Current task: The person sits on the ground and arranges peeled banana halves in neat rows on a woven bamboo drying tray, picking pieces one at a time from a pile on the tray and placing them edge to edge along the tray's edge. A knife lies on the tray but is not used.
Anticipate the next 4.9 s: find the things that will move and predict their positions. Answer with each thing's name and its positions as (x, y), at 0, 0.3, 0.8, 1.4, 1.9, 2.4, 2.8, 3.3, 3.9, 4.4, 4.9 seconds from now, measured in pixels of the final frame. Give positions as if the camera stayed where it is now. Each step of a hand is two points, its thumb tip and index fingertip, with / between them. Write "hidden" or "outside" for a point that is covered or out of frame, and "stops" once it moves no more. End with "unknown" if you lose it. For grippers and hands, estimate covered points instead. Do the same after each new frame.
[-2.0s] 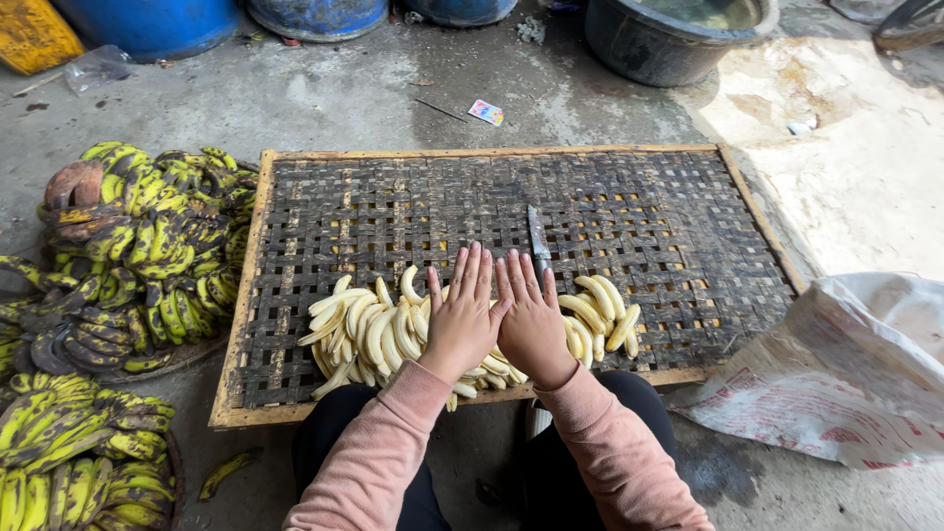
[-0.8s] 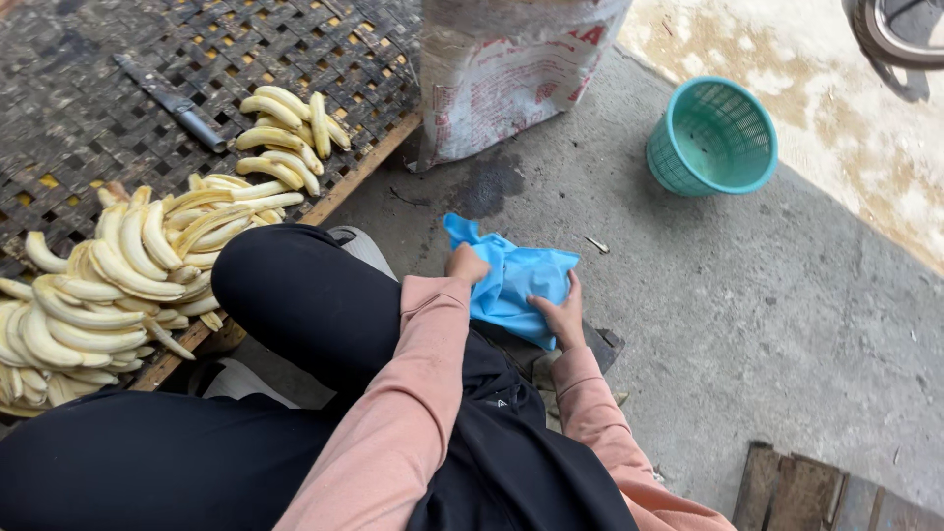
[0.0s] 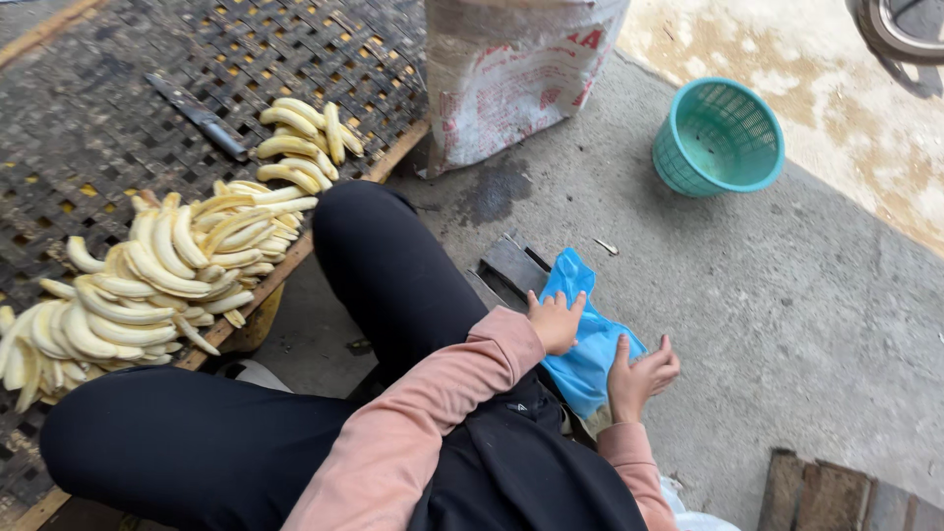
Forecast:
blue plastic bag: (587, 342) (553, 305) (553, 305) hidden hidden hidden hidden hidden hidden hidden hidden
white woven sack with red lettering: (513, 74) (513, 74) outside (620, 47) outside stops
woven bamboo drying tray: (155, 155) (155, 155) (155, 155) (155, 155) (161, 163) (178, 187) (178, 177) (164, 149) stops
split peeled banana: (336, 133) (336, 133) (336, 133) (336, 133) (336, 133) (336, 133) (336, 133) (336, 133) (330, 143) (357, 67) (453, 31)
left hand: (576, 343)/(582, 290) (448, 211)/(447, 163) (123, 185)/(103, 166) (229, 149)/(215, 129) (338, 257)/(352, 258) (198, 369)/(213, 339) (226, 405)/(219, 370) (196, 393)/(198, 371) (380, 172)/(368, 172) (360, 59)/(369, 65) (423, 15)/(411, 9)
right hand: (623, 332)/(673, 331) (526, 138)/(556, 93) outside (705, 16)/outside (470, 28)/(474, 32) (469, 41)/(471, 42) (471, 50)/(474, 49) (407, 7)/outside (334, 135)/(325, 133) (378, 78)/(361, 64) (458, 23)/(451, 20)

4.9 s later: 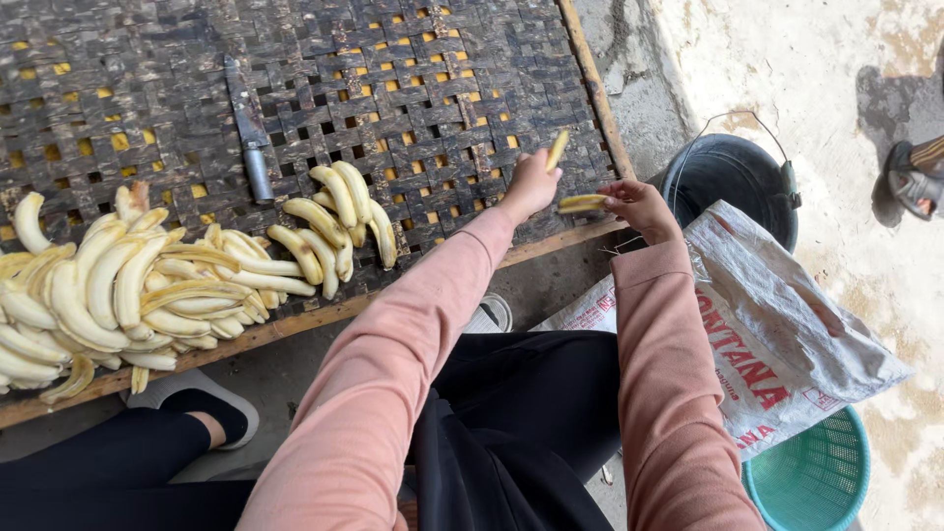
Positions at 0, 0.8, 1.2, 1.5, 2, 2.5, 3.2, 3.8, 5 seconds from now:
split peeled banana: (581, 202) (600, 202) (603, 200) (600, 203) (608, 202) stops
handful of peeled banana halves: hidden hidden hidden (339, 206) (352, 185) (346, 201) (528, 172) (526, 167) (534, 160)
left hand: (564, 159)/(556, 145) (583, 187)/(585, 178) (578, 222)/(579, 200) (572, 210)/(581, 190) (376, 180)/(314, 162) (344, 169)/(286, 137) (550, 151)/(540, 138) (549, 151)/(532, 135) (547, 136)/(547, 136)
right hand: (593, 192)/(588, 181) (608, 204)/(618, 186) (618, 203)/(613, 187) (616, 200)/(602, 181) (392, 239)/(408, 191) (404, 215)/(401, 185) (574, 143)/(576, 135) (599, 157)/(596, 154) (559, 181)/(555, 143)

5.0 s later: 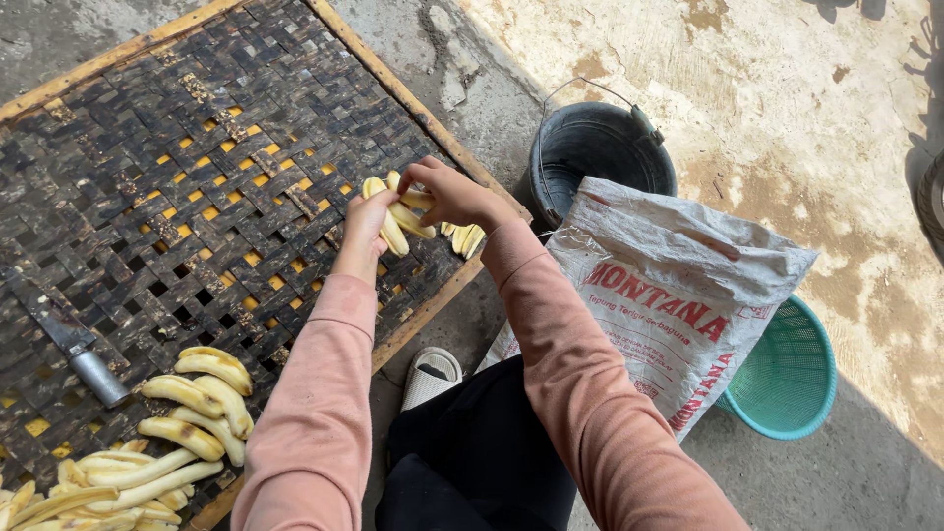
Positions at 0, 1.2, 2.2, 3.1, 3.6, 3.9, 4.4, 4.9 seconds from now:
handful of peeled banana halves: (395, 211) (402, 203) (395, 182) (425, 189) (392, 162) (389, 159) (368, 130) (415, 134)
left hand: (397, 182)/(399, 180) (412, 189)/(405, 175) (411, 171)/(389, 159) (412, 203)/(403, 189) (384, 125)/(395, 137) (396, 138)/(404, 138) (372, 134)/(360, 115) (411, 134)/(417, 123)
right hand: (426, 223)/(403, 191) (422, 190)/(421, 162) (439, 183)/(431, 179) (450, 168)/(431, 165) (407, 170)/(395, 140) (408, 170)/(389, 135) (421, 169)/(412, 170) (450, 163)/(441, 155)

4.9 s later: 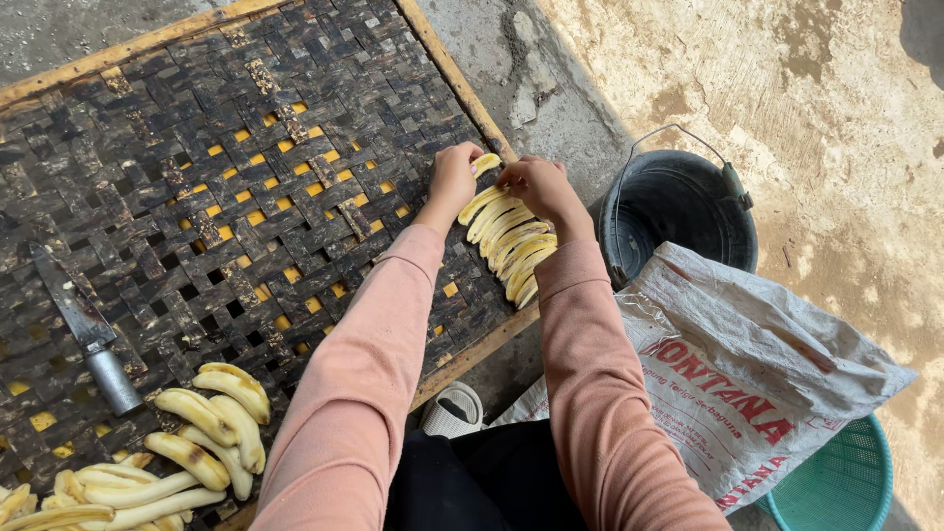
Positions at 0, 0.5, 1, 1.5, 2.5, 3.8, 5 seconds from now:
handful of peeled banana halves: (484, 165) (499, 198) (486, 204) (529, 286) stops
handful of peeled banana halves: (233, 394) (233, 394) (233, 394) (233, 394) (209, 364) (456, 141) (478, 232)
left hand: (475, 157)/(484, 146) (484, 159)/(494, 155) (465, 176)/(472, 165) (436, 247)/(446, 218) (223, 330)/(223, 325) (454, 159)/(446, 129) (474, 259)/(464, 227)
right hand: (509, 193)/(502, 182) (519, 171)/(507, 159) (494, 176)/(484, 161) (472, 175)/(474, 161) (225, 359)/(231, 333) (523, 161)/(522, 161) (543, 198)/(532, 186)

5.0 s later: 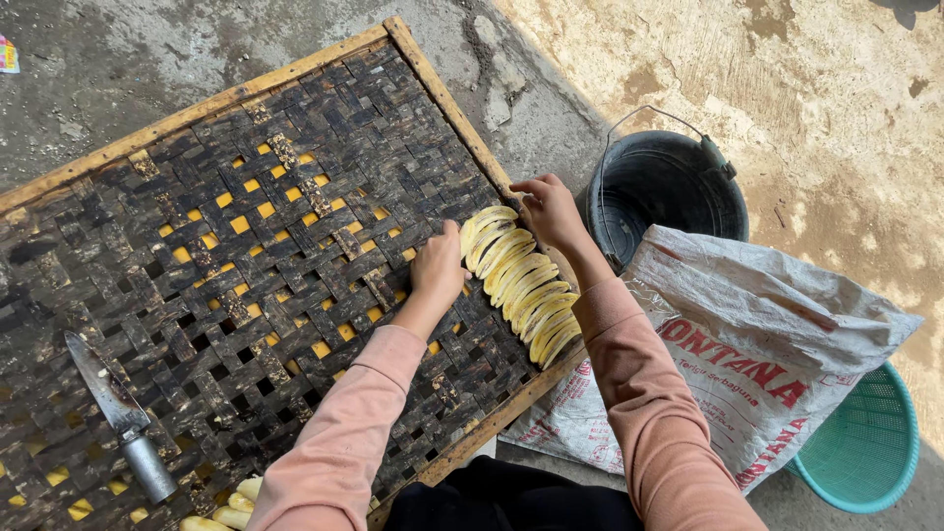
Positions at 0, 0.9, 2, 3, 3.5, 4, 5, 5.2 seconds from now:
handful of peeled banana halves: (466, 243) (450, 195) (481, 193) (473, 236) stops
handful of peeled banana halves: (232, 510) (232, 510) (232, 510) (232, 510) (232, 510) (254, 482) (294, 343) (345, 287)
left hand: (466, 268)/(452, 238) (456, 180)/(446, 175) (468, 178)/(466, 173) (402, 247)/(385, 228) (227, 497)/(203, 503) (281, 439)/(270, 453) (324, 309)/(316, 298) (367, 269)/(358, 255)
right hand: (525, 199)/(513, 188) (461, 204)/(459, 177) (512, 167)/(508, 155) (444, 177)/(444, 164) (303, 399)/(299, 372) (283, 451)/(306, 409) (371, 265)/(357, 250) (454, 165)/(443, 163)

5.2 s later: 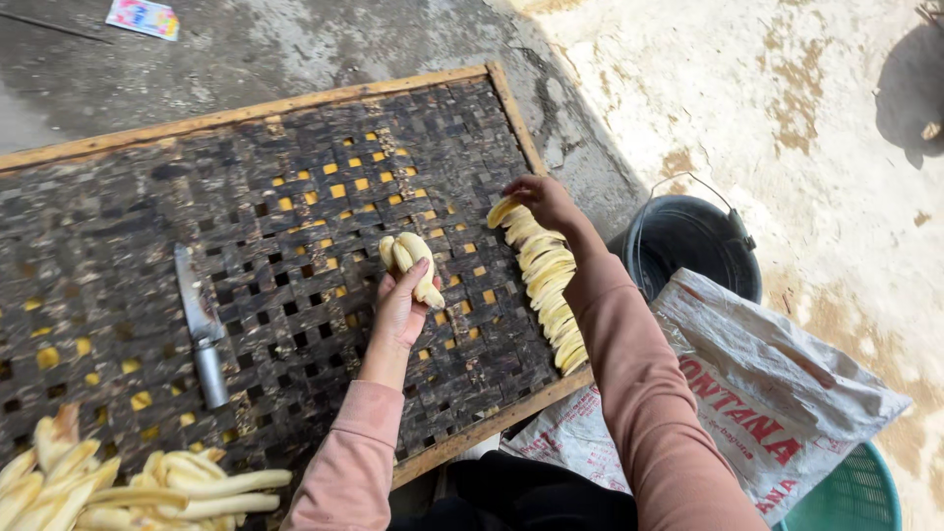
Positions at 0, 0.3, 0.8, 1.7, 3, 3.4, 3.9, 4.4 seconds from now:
handful of peeled banana halves: (413, 267) (464, 231) (456, 206) (448, 189) (458, 147) (434, 139) (469, 120) (505, 157)
left hand: (422, 263)/(415, 251) (470, 237)/(464, 218) (470, 211)/(449, 202) (453, 188)/(446, 190) (467, 148)/(465, 146) (460, 145)/(442, 149) (467, 131)/(463, 124) (489, 142)/(475, 125)
right hand: (511, 195)/(503, 191) (522, 197)/(516, 190) (465, 226)/(458, 197) (469, 192)/(465, 170) (517, 160)/(516, 146) (494, 140)/(483, 125) (511, 139)/(510, 132) (529, 166)/(529, 156)

